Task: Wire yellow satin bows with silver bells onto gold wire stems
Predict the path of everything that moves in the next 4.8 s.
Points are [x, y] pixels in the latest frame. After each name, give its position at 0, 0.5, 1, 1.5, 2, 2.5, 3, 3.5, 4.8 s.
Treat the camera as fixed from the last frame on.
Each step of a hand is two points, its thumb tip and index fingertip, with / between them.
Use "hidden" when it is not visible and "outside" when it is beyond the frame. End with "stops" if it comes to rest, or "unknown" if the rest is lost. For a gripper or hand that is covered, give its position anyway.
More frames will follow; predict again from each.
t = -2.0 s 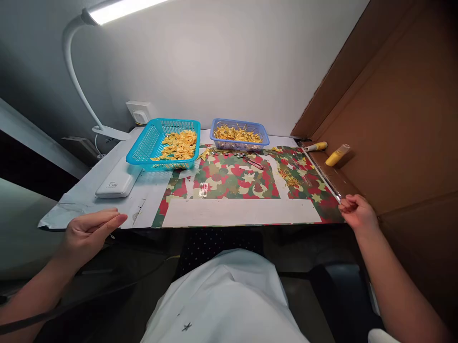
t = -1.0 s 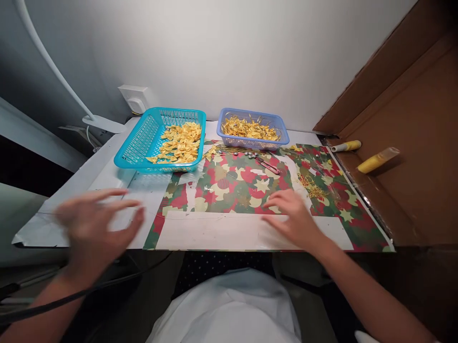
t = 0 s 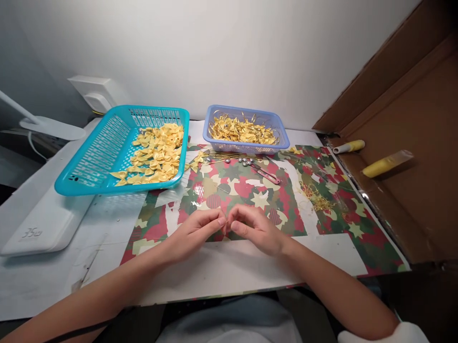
thin yellow thread: [225, 227] [226, 225] [230, 224] [228, 223] [225, 220] [225, 217] stops
left hand: [227, 218]/[217, 236] [221, 217]/[211, 233] [225, 221]/[211, 238] [221, 221]/[195, 228] [213, 214]/[190, 228] [216, 209]/[191, 221] [215, 207]/[187, 222] stops
right hand: [230, 224]/[231, 231] [245, 203]/[250, 220] [232, 217]/[253, 229] [234, 218]/[259, 226] [235, 214]/[260, 224] [232, 218]/[257, 228] [238, 217]/[261, 226] [235, 215]/[237, 210] [233, 209]/[232, 213]

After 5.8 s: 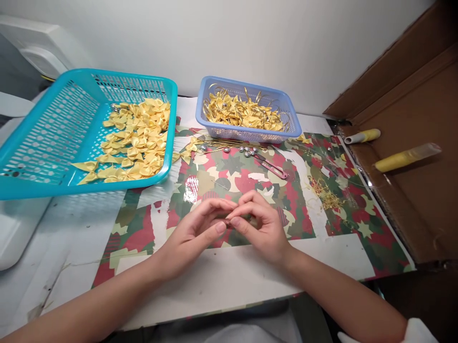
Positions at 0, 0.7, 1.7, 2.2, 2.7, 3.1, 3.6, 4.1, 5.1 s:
pink thread snips: [272, 169] [272, 169] [272, 169] [272, 168] [290, 165] [240, 217] [229, 222] [227, 218] [226, 218]
thin yellow thread: [228, 221] [230, 218] [233, 222] [234, 224] [232, 221] [220, 204] [220, 210] stops
left hand: [227, 221]/[237, 214] [227, 216]/[225, 236] [229, 215]/[226, 235] [226, 218]/[221, 237] [221, 213]/[220, 230] [206, 204]/[209, 220] [213, 205]/[213, 224] [223, 209]/[221, 230] [221, 208]/[222, 229]
right hand: [232, 219]/[227, 223] [234, 216]/[232, 222] [240, 213]/[239, 222] [270, 175]/[275, 163] [294, 164]/[291, 164] [250, 219]/[247, 242] [237, 225]/[240, 248] stops

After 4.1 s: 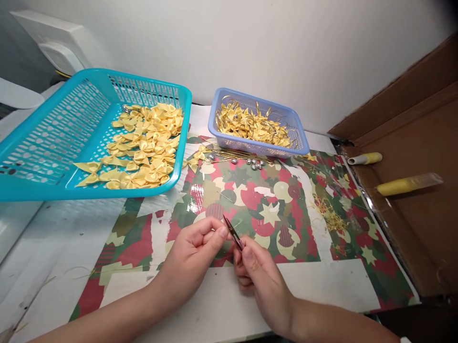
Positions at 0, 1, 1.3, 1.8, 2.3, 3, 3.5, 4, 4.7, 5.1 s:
pink thread snips: [235, 236] [235, 236] [235, 237] [271, 205] [263, 202] stops
thin yellow thread: [230, 229] [231, 227] [232, 226] [235, 237] [234, 233] [251, 246] [247, 249] [241, 233] [235, 264] [239, 257]
left hand: [232, 227]/[228, 249] [230, 225]/[229, 249] [230, 225]/[228, 248] [226, 225]/[225, 246] [222, 222]/[226, 238] [242, 255]/[246, 246] [221, 246]/[192, 265] [216, 220]/[194, 245] [231, 255]/[219, 271] [237, 251]/[216, 269]
right hand: [242, 243]/[240, 268] [243, 243]/[242, 268] [243, 243]/[244, 269] [272, 210]/[268, 208] [238, 226]/[243, 201] [274, 219]/[283, 242] [311, 228]/[307, 256] [265, 232]/[277, 250] [239, 258]/[261, 268] [239, 259]/[259, 263]

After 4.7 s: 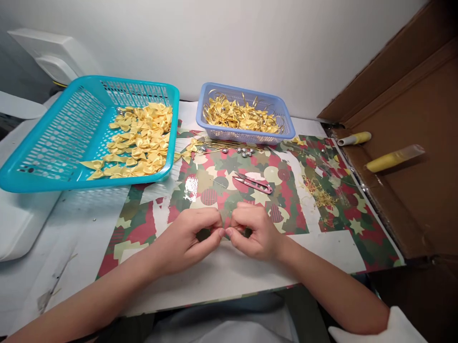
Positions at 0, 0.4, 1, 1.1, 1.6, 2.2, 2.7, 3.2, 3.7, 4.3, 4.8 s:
thin yellow thread: [225, 235] [229, 229] [225, 221] [223, 220] [224, 217] [229, 225] [229, 226] [222, 199] hidden hidden hidden
left hand: [222, 228]/[212, 242] [227, 224]/[209, 239] [222, 215]/[204, 233] [219, 214]/[203, 231] [216, 216]/[204, 228] [225, 226]/[219, 229] [217, 221]/[226, 223] [198, 190]/[198, 195] unknown
right hand: [230, 231]/[248, 236] [229, 230]/[247, 233] [234, 221]/[250, 226] [235, 219]/[251, 226] [238, 219]/[246, 224] [232, 223]/[241, 231] [227, 224]/[235, 233] [233, 204]/[241, 214] [248, 187]/[243, 175] unknown

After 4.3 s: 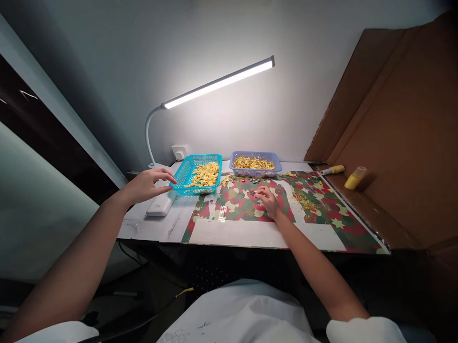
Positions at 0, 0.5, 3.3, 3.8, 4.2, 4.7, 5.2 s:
thin yellow thread: hidden hidden hidden [249, 189] [245, 192] [247, 208] [248, 214]
left hand: [177, 191]/[177, 190] [205, 222]/[208, 209] unknown

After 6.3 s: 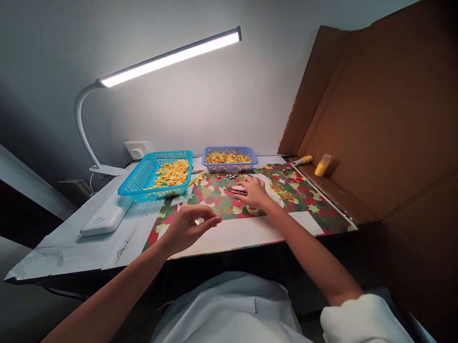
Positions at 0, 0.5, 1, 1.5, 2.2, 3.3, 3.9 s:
pink thread snips: [237, 191] [239, 190] [242, 212] [244, 211] [242, 210] [256, 199] [256, 199]
thin yellow thread: [222, 219] [221, 215] [227, 213] [228, 213] [228, 212] [221, 219] [217, 219]
left hand: [221, 219]/[218, 227] [219, 216]/[219, 222] [223, 214]/[224, 219] [226, 213]/[226, 220] [227, 212]/[227, 218] [220, 220]/[222, 225] [218, 221]/[219, 228]
right hand: [234, 195]/[236, 188] [237, 193]/[238, 191] [246, 209]/[246, 221] [246, 208]/[245, 220] [244, 206]/[243, 218] [220, 219]/[214, 214] [217, 216]/[215, 217]

